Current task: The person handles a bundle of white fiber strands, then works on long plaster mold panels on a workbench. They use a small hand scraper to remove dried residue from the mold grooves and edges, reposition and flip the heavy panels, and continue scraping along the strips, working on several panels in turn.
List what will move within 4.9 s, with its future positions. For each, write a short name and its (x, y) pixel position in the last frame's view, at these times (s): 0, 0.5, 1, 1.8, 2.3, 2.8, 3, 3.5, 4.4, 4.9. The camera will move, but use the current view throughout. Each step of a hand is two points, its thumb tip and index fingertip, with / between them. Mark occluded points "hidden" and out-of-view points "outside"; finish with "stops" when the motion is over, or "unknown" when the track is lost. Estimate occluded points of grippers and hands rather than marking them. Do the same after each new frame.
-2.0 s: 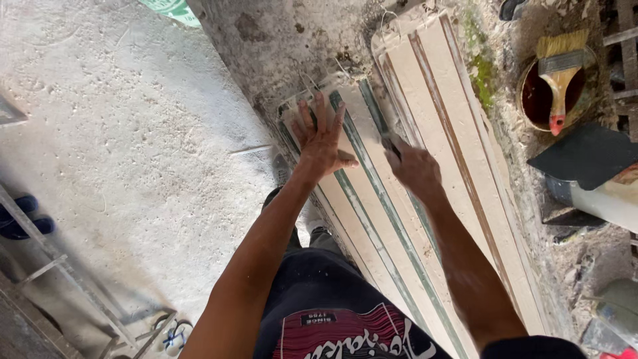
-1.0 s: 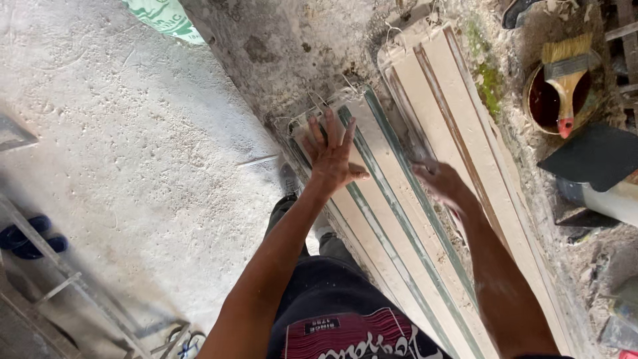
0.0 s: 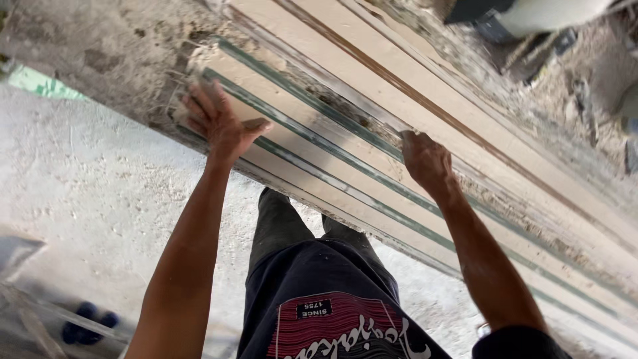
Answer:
small hand scraper: (407, 140) (440, 165) (439, 181) (446, 303) (457, 296) (441, 205) (438, 194) (325, 202) (195, 145) (183, 160)
left hand: (277, 119)/(213, 71) (359, 177)/(321, 124) (356, 181)/(322, 121) (350, 183)/(308, 130) (329, 205)/(319, 171) (324, 209)/(305, 190) (302, 217)/(290, 218) (241, 211)/(231, 203) (190, 129)/(178, 131) (210, 142)/(214, 140)
right hand: (410, 142)/(408, 135) (439, 173)/(425, 161) (442, 188)/(438, 173) (442, 305)/(443, 298) (454, 299)/(457, 289) (447, 216)/(445, 199) (436, 198)/(432, 183) (326, 213)/(324, 191) (201, 165)/(190, 131) (177, 177)/(188, 147)

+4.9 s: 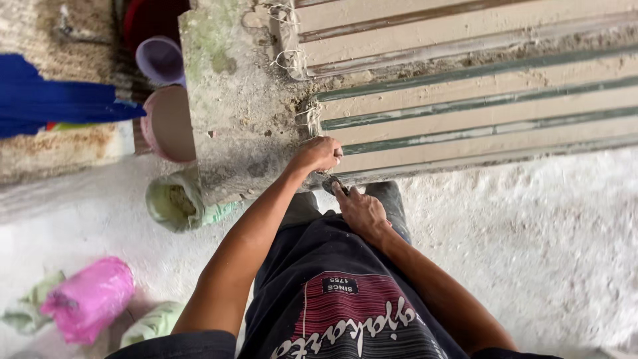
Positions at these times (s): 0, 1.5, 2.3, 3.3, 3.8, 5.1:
small hand scraper: (335, 185) (328, 188) (363, 192) (351, 231) (329, 191) (332, 174)
left hand: (341, 160)/(341, 158) (349, 188)/(348, 177) (325, 172)/(339, 153) (319, 173)/(318, 169) (355, 176)/(358, 169) (325, 142)/(313, 128)
right hand: (341, 200)/(332, 174) (319, 205)/(329, 184) (357, 202)/(358, 200) (345, 238)/(352, 226) (321, 204)/(327, 182) (324, 189)/(332, 165)

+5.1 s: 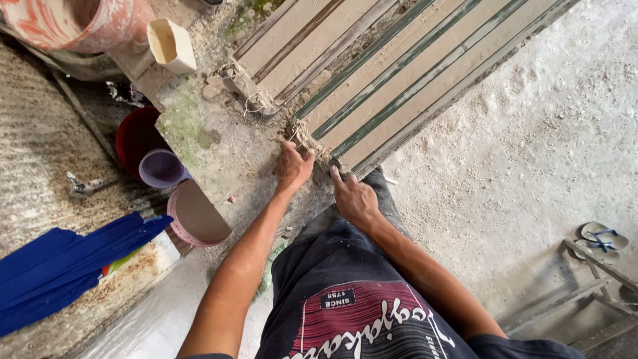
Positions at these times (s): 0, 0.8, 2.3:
small hand scraper: (336, 168) (336, 175) (326, 157)
left hand: (315, 145)/(299, 140) (322, 159)/(315, 156) (346, 129)/(337, 137)
right hand: (336, 183)/(332, 160) (341, 192)/(333, 173) (325, 171)/(322, 155)

